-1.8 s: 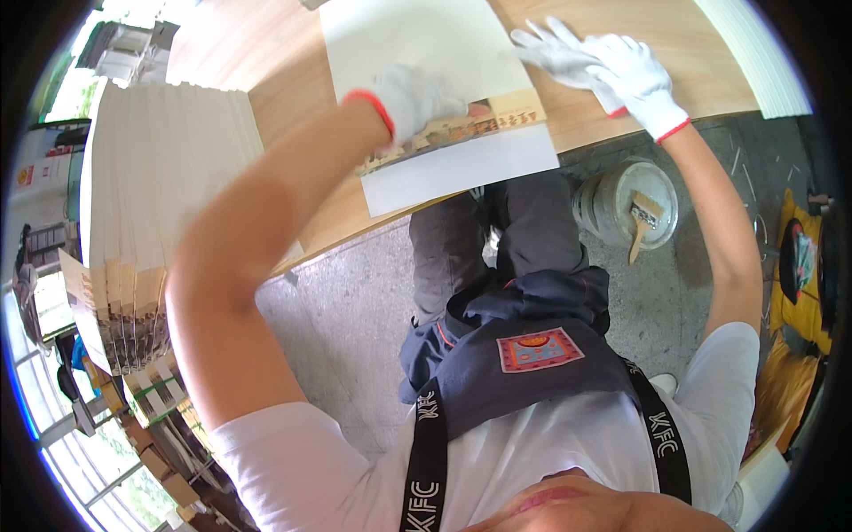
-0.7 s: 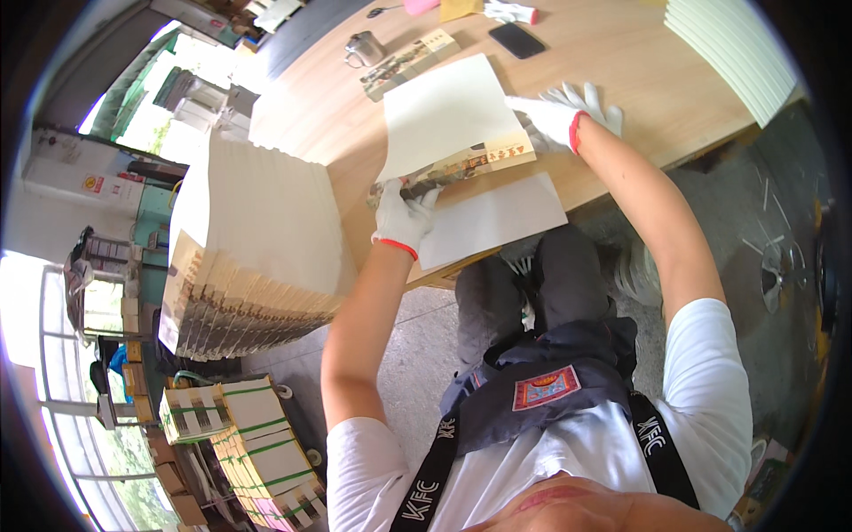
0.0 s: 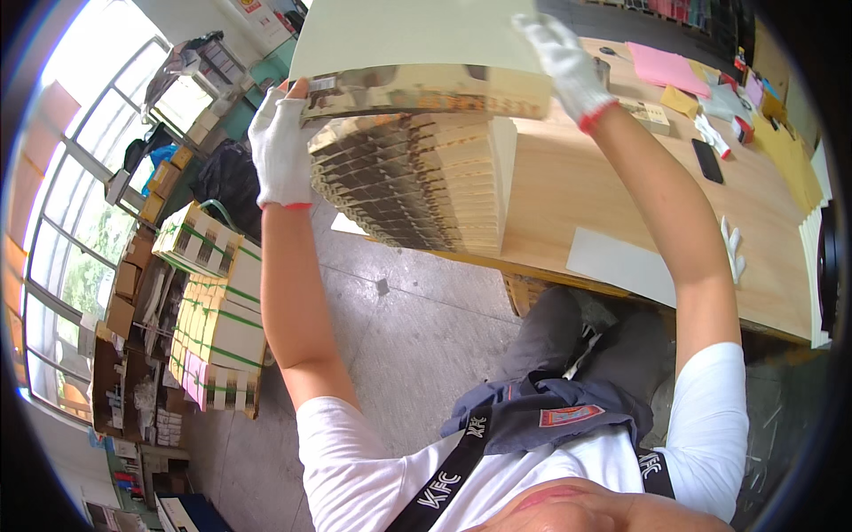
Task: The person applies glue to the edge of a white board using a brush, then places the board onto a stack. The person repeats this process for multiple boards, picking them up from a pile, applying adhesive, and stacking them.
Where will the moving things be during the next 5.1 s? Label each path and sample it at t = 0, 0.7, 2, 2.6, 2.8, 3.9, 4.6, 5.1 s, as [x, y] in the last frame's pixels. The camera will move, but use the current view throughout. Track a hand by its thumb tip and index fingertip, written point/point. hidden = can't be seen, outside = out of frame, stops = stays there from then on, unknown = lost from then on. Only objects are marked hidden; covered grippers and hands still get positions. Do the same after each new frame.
white paper pad with printed header: [419, 47] [413, 67] [400, 66] stops
left hand: [300, 83]/[314, 78] [306, 121]/[320, 128] [495, 390]/[495, 386] [588, 365]/[594, 354] [605, 399]/[605, 394] [795, 219]/[787, 203] [805, 210]/[799, 217] [796, 204]/[785, 215]
right hand: [532, 26]/[516, 19] [475, 48]/[492, 67] [641, 380]/[632, 378] [630, 400]/[624, 394] [655, 410]/[647, 405] unknown

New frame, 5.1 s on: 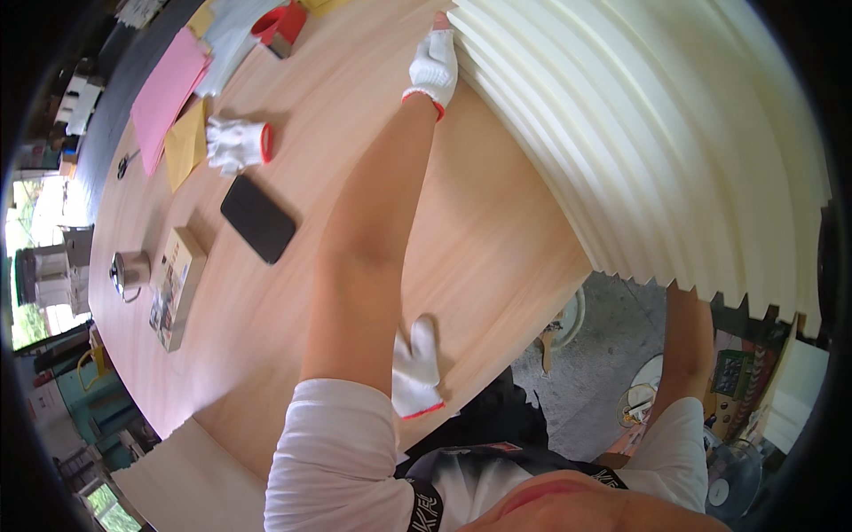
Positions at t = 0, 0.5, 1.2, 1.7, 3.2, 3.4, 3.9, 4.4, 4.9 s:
tall stack of plain white paper pads: [652, 140] [617, 217] [519, 213] stops
bunch of white-backed printed paper strips: [172, 287] [172, 287] [172, 287] [172, 287] [170, 261] [172, 265] [175, 266] [150, 267] [212, 395]
left hand: [439, 14]/[437, 33] [333, 128]/[351, 130] [315, 432]/[287, 404] [330, 455]/[296, 442] [167, 295]/[164, 285] [172, 302]/[169, 288] [170, 303]/[168, 288] [137, 299]/[134, 290] [185, 419]/[174, 401]
right hand: [707, 205]/[695, 196] [682, 269]/[672, 259] [554, 327]/[544, 316] [382, 400]/[370, 389] [405, 428]/[394, 410] [405, 427]/[395, 408] [403, 431]/[397, 407] [404, 429]/[393, 412] [405, 448]/[373, 449]

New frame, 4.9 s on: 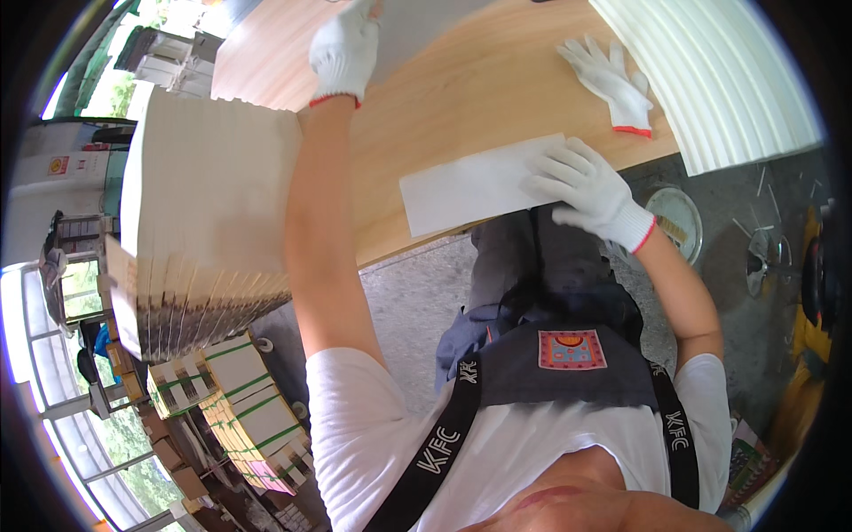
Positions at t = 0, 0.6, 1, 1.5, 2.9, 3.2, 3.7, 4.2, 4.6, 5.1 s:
white-backed printed paper strip: [482, 184] [439, 172] [447, 167] [450, 167] [496, 223] [447, 181] [448, 181] [460, 153] [448, 152] [461, 150]
bunch of white-backed printed paper strips: [419, 27] [397, 162] [438, 164] [438, 106] [529, 52] [465, 43] [464, 148] [462, 148] [448, 151] [462, 149]
left hand: [371, 20]/[370, 10] [402, 156]/[405, 155] [414, 151]/[414, 158] [423, 151]/[414, 159] [432, 214]/[437, 201] [418, 174]/[418, 179] [419, 178]/[415, 176] [402, 174]/[412, 162] [387, 182]/[366, 159] [407, 176]/[388, 174]
right hand: [560, 211]/[540, 175] [560, 132]/[527, 108] [527, 147]/[505, 144] [513, 98]/[509, 85] [563, 50]/[558, 38] [509, 95]/[482, 77] [502, 142]/[480, 90] [511, 123]/[504, 76] [513, 122]/[502, 106] [525, 132]/[520, 112]

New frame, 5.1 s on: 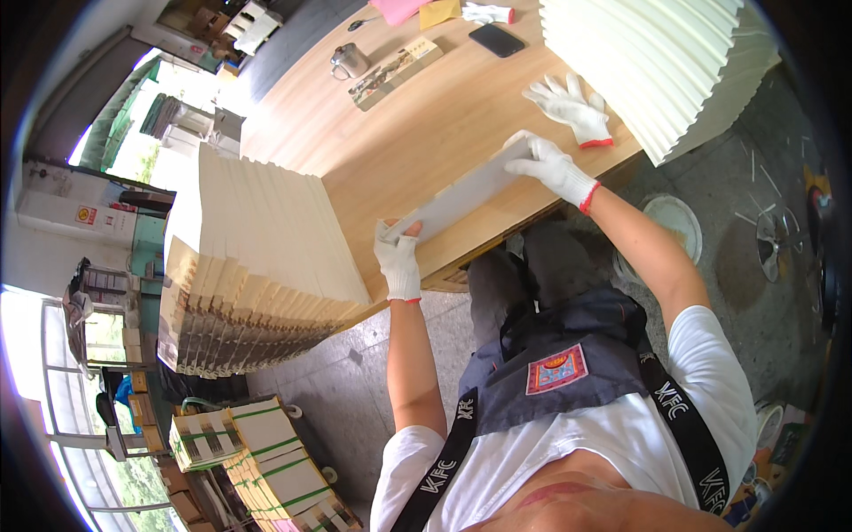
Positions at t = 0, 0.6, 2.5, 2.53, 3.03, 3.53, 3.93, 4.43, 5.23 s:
white-backed printed paper strip: [459, 194] [491, 176] [508, 227] [508, 228] [501, 223] [504, 227] [512, 219] [528, 211] [497, 209]
bunch of white-backed printed paper strips: [458, 190] [490, 173] [508, 227] [508, 228] [501, 223] [504, 227] [512, 219] [528, 211] [497, 209]
left hand: [417, 222]/[401, 222] [462, 199]/[453, 174] [492, 222]/[502, 220] [493, 223]/[503, 221] [481, 213]/[483, 203] [481, 209]/[482, 199] [496, 208]/[499, 197] [514, 199]/[516, 193] [489, 199]/[484, 190]
right hand: [507, 167]/[501, 153] [509, 172]/[506, 155] [530, 192]/[506, 198] [532, 193]/[506, 200] [527, 204]/[509, 212] [530, 226]/[508, 220] [543, 209]/[515, 206] [552, 161]/[522, 162] [571, 133]/[569, 117]

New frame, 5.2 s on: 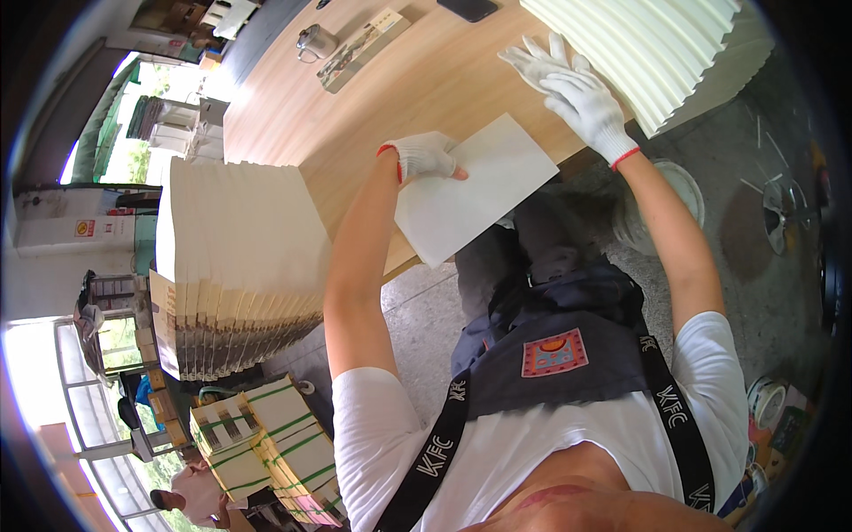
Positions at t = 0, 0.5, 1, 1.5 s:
white-backed printed paper strip: [473, 189] [479, 188] [506, 176] [506, 176]
bunch of white-backed printed paper strips: [473, 189] [479, 188] [506, 176] [506, 176]
left hand: [465, 178]/[461, 167] [471, 156]/[446, 116] [499, 3]/outside [493, 6]/outside
right hand: [552, 101]/[549, 84] [554, 102]/[551, 83] [559, 111]/[560, 88] [562, 118]/[559, 94]

